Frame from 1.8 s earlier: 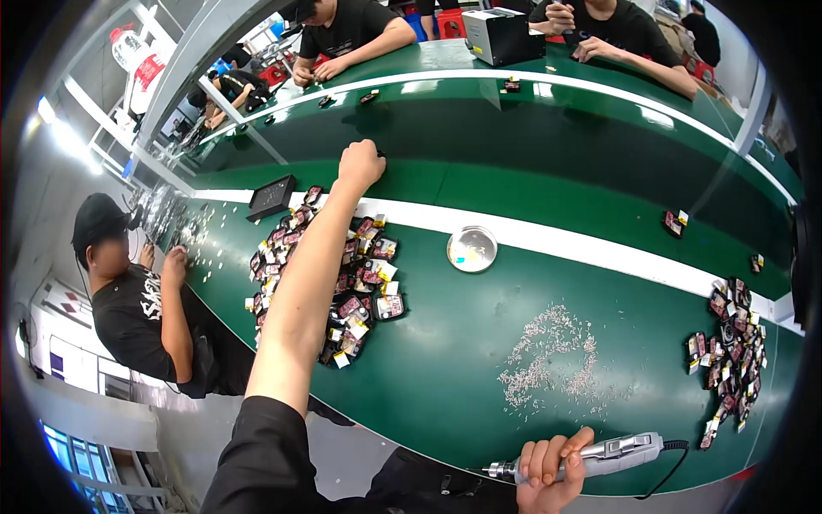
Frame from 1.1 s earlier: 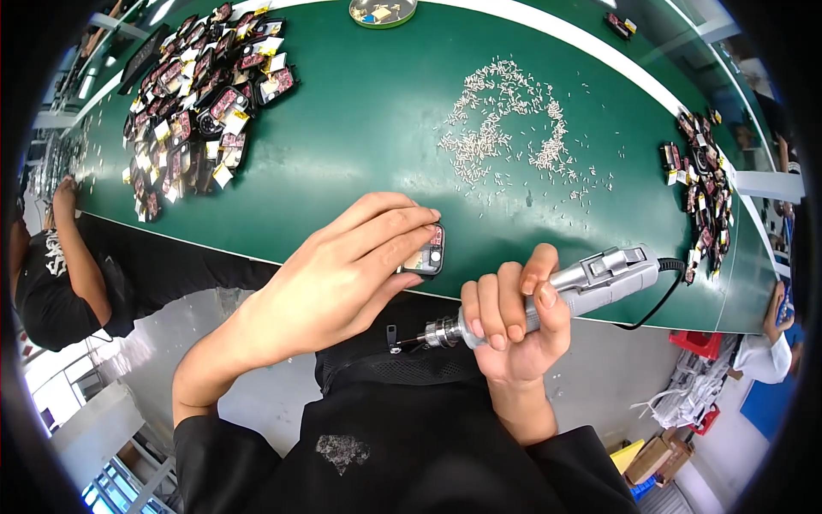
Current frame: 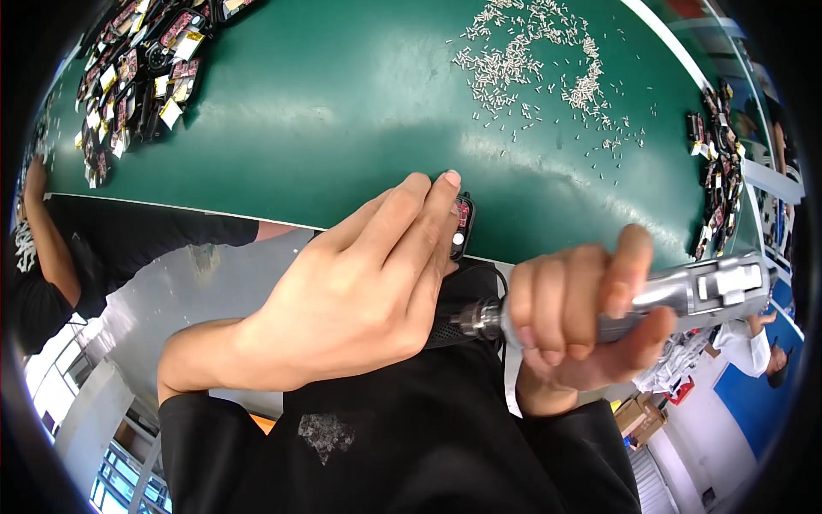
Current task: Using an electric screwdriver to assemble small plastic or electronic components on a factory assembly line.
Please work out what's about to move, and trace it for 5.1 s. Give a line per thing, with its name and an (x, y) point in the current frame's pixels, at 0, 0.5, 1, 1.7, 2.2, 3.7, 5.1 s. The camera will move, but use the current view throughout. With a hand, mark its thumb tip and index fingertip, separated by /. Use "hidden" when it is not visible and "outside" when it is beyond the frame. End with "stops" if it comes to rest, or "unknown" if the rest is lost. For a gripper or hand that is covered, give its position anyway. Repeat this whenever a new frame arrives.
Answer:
silver electric screwdriver: (629, 303) (638, 216) (637, 229) (717, 283) (644, 260) hidden (646, 258)
left hand: (406, 263)/(433, 211) (406, 267)/(440, 211) (417, 266)/(445, 218) (399, 244)/(422, 196) (267, 8)/outside (449, 274)/(450, 292) outside
right hand: (679, 320)/(619, 305) (749, 201)/(695, 195) (743, 212)/(683, 212) (715, 306)/(683, 245) (661, 249)/(636, 238) unknown

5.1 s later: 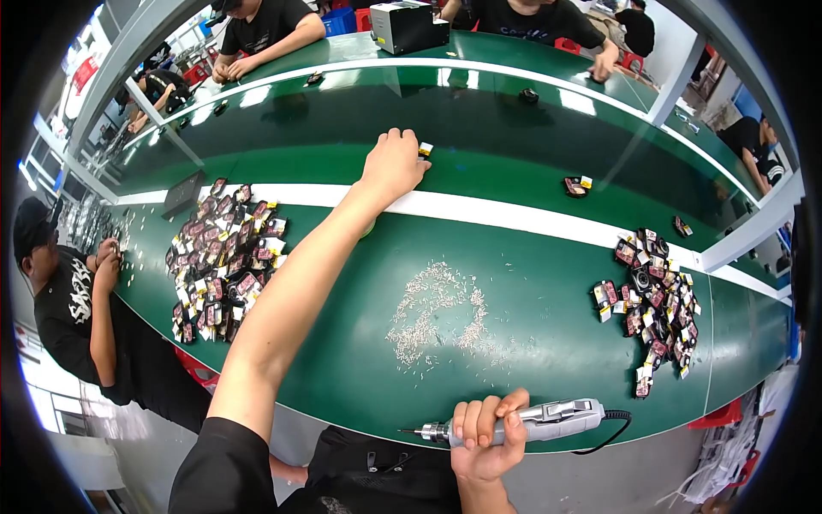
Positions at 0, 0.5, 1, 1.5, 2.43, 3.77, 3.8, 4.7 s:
silver electric screwdriver: (520, 424) (512, 426) (455, 456) (429, 451) (447, 412) (519, 417) (519, 418) (522, 425)
black component with pink label: (421, 152) (359, 360) (335, 382) (392, 416) (397, 424) hidden hidden hidden
left hand: (421, 163)/(407, 143) (353, 356)/(379, 326) (346, 371)/(349, 359) (382, 426)/(389, 407) (383, 438)/(394, 412) (310, 299)/(315, 280) (331, 307)/(336, 290) (361, 372)/(365, 377)
right hand: (516, 411)/(506, 411) (522, 406)/(507, 409) (459, 440)/(449, 442) (402, 441)/(400, 437) (495, 397)/(452, 400) (532, 402)/(521, 404) (532, 402)/(521, 404) (532, 411)/(521, 412)

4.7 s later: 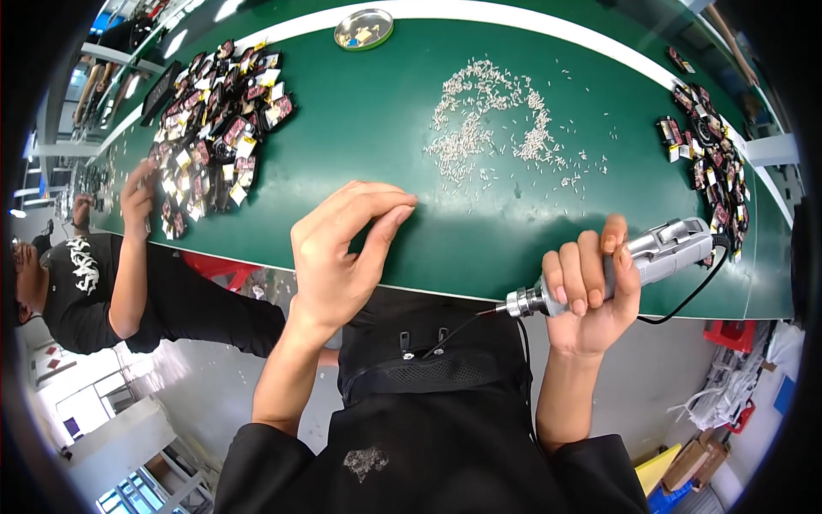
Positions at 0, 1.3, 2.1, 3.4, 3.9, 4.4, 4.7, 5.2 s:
silver electric screwdriver: (616, 266) (610, 266) (612, 254) (490, 307) (537, 310) (522, 234) (499, 225) (468, 242)
black component with pink label: hidden hidden outside (428, 259) (434, 266) (441, 267) stops
tiny silver screw: (415, 206) (459, 275) hidden hidden hidden hidden hidden hidden
left hand: (392, 200)/(398, 207) (439, 248)/(452, 247) outside (408, 281)/(418, 248) (403, 285)/(415, 254) (401, 288)/(414, 254) (404, 286)/(416, 255) (409, 283)/(420, 255)
right hand: (628, 247)/(615, 248) (675, 232)/(654, 228) (593, 239)/(589, 235) (451, 297)/(453, 289) (583, 299)/(555, 284) (611, 170)/(531, 190) (578, 151)/(509, 183) (513, 160)/(448, 208)

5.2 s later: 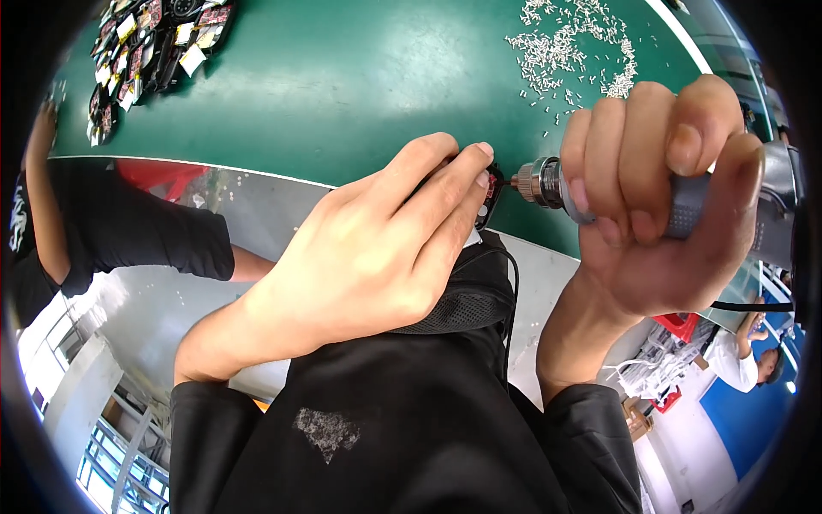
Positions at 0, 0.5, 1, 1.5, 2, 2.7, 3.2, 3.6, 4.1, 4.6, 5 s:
silver electric screwdriver: (674, 206) (748, 183) (687, 246) (680, 242) (687, 236) (690, 258) (708, 287) (707, 290) (710, 296) (713, 278) (670, 258)
tiny silver screw: hidden hidden hidden hidden hidden (545, 123) (584, 235) (591, 244) (583, 240) (593, 218) (546, 235)
right hand: (765, 158)/(689, 155) (689, 158)/(670, 128) (698, 229)/(679, 217) (684, 232)/(668, 228) (682, 240)/(662, 233) (712, 249)/(699, 243) (767, 302)/(757, 287) (766, 301)/(757, 290) (761, 307)/(753, 298) (753, 279)/(746, 270) (680, 234)/(666, 234)

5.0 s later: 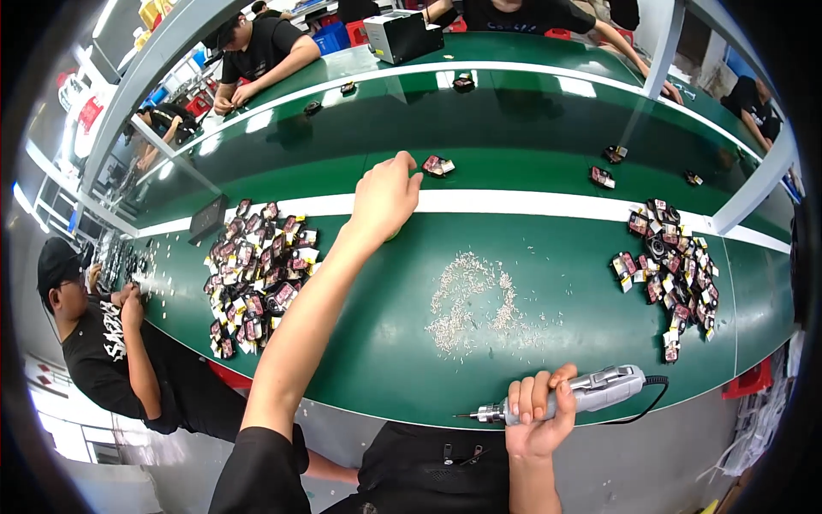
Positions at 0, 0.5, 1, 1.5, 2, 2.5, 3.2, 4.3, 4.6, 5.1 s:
silver electric screwdriver: (568, 397) (568, 393) (503, 420) (468, 428) (488, 395) (470, 385) (519, 464) outside (621, 455) (570, 418)
black component with pink label: (438, 166) (426, 184) (398, 375) (427, 399) (429, 405) (432, 408) (363, 361) hidden hidden hidden
tiny silver screw: (457, 416) (431, 431) (404, 445) (414, 425) (425, 405) hidden hidden hidden hidden hidden
tiny silver screw: hidden hidden hidden hidden hidden hidden hidden hidden (445, 321) (469, 418)
left hand: (424, 174)/(413, 171) (415, 198)/(426, 176) (382, 386)/(396, 364) (412, 415)/(418, 393) (405, 418)/(418, 396) (410, 416)/(420, 396) (339, 373)/(357, 343) (427, 267)/(429, 261) (443, 324)/(440, 325) (459, 412)/(464, 421)
right hand: (569, 378)/(559, 384) (569, 379)/(558, 383) (498, 412)/(492, 412) (440, 422)/(440, 418) (534, 383)/(494, 379) (500, 356)/(472, 368) (556, 477)/(545, 456) outside (667, 462)/(646, 461) (630, 393)/(603, 401)

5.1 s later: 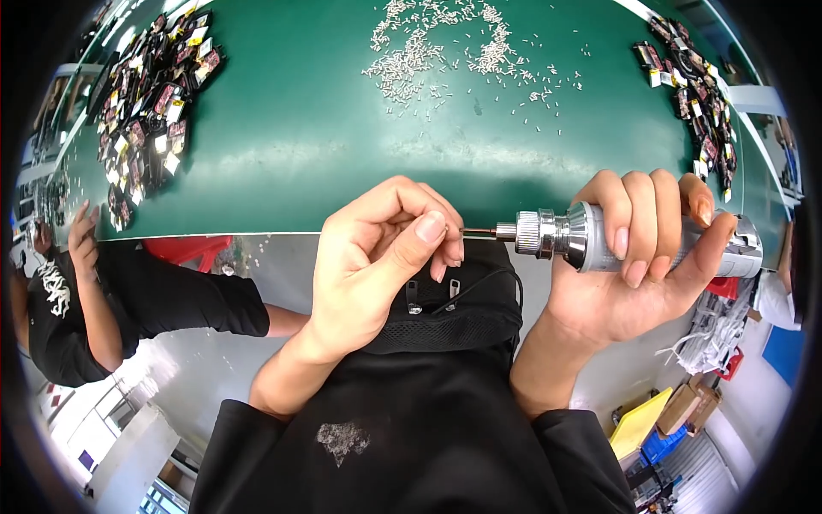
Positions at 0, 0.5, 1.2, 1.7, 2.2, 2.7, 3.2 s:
silver electric screwdriver: (642, 239) (627, 241) (653, 218) (632, 202) (621, 208) (488, 226) (441, 245)
black component with pink label: hidden hidden hidden outside (354, 0) (312, 143) (357, 171)
tiny silver screw: (455, 229) (450, 240) (471, 216) (459, 210) (454, 229) (315, 295) hidden
left hand: (437, 216)/(444, 236) (438, 226)/(443, 245) (376, 124)/(384, 101) outside (341, 51)/outside (315, 158)/(315, 132) (335, 197)/(343, 162)
right hand: (735, 217)/(713, 216) (729, 218)/(704, 218) (706, 188)/(685, 192) (638, 177)/(621, 185) (646, 189)/(624, 195) (478, 209)/(470, 216) (390, 243)/(395, 243)

